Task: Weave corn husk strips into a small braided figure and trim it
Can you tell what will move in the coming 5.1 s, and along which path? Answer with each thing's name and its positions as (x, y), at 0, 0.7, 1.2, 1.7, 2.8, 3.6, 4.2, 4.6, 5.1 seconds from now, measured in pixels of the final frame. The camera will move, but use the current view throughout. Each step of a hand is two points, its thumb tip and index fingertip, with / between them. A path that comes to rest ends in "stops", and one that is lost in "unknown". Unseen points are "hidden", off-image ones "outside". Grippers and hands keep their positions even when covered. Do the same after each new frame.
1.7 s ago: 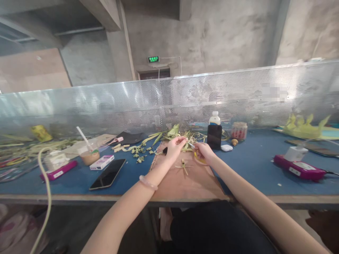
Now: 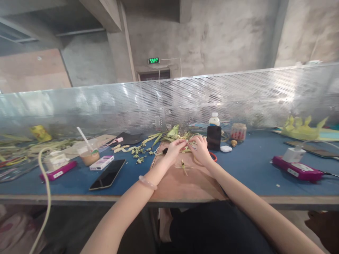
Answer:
left hand: (187, 143)/(188, 142) (187, 144)/(188, 143) (186, 144)/(187, 143) (186, 145)/(186, 144) (187, 147)/(187, 145) (185, 147)/(186, 146) (188, 150)/(189, 148) stops
right hand: (188, 144)/(190, 143) (190, 146)/(191, 144) (190, 147)/(189, 143) (191, 146)/(189, 144) (188, 149)/(186, 146) (191, 151)/(186, 149) (191, 146)/(187, 147) stops

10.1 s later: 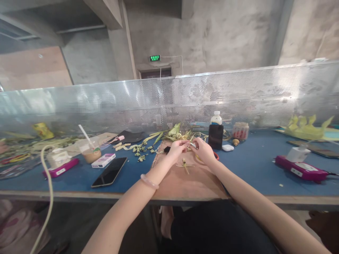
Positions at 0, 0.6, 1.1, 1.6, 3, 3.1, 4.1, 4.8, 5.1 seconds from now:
right hand: (190, 146)/(193, 146) (191, 146)/(189, 143) (191, 145)/(190, 145) (192, 142)/(191, 144) stops

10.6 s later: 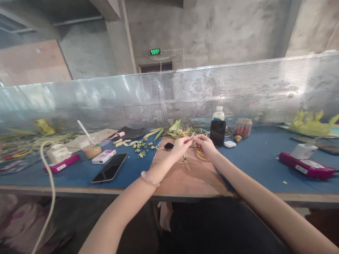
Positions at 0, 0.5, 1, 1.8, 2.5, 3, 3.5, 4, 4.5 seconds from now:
small braided corn husk figure: (193, 139) (194, 139) (190, 140) (179, 135) (173, 132) (175, 133) (173, 135) (170, 132) (161, 142)
scissors with red and yellow handles: (201, 152) (201, 152) (201, 152) (199, 134) (188, 139) (189, 139) (188, 141) (187, 141) (181, 148)
left hand: (195, 142)/(197, 141) (195, 141)/(197, 141) (190, 141)/(192, 142) (179, 134)/(181, 134) (173, 131)/(174, 131) (176, 135)/(177, 134) (174, 136)/(176, 136) (170, 134)/(172, 134) (159, 142)/(163, 144)
right hand: (194, 138)/(196, 140) (194, 137)/(196, 140) (197, 136)/(199, 142) (199, 140)/(206, 136) (191, 145)/(196, 138) (191, 145)/(195, 138) (191, 147)/(194, 140) (189, 148)/(191, 139) (184, 154)/(185, 145)

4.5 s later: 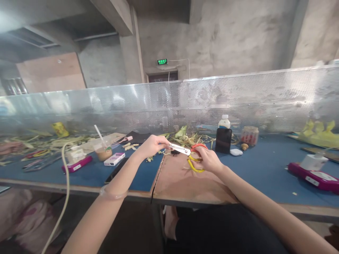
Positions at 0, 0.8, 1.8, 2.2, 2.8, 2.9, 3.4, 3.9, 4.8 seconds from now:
small braided corn husk figure: (171, 147) (170, 150) (169, 154) (180, 148) (192, 147) (192, 147) (195, 145) stops
scissors with red and yellow handles: (190, 153) (189, 155) (194, 142) (205, 155) (219, 154) stops
left hand: (169, 147)/(173, 148) (169, 149)/(174, 151) (166, 152)/(169, 155) (179, 146)/(182, 149) (191, 148)/(193, 151) (191, 148)/(192, 151) (192, 148)/(194, 149) (193, 149)/(193, 148) (194, 147)/(196, 145)
right hand: (192, 159)/(193, 150) (191, 162)/(192, 152) (196, 150)/(201, 143) (205, 157)/(208, 154) (195, 149)/(192, 149) (195, 149)/(192, 149) (196, 149)/(195, 151) stops

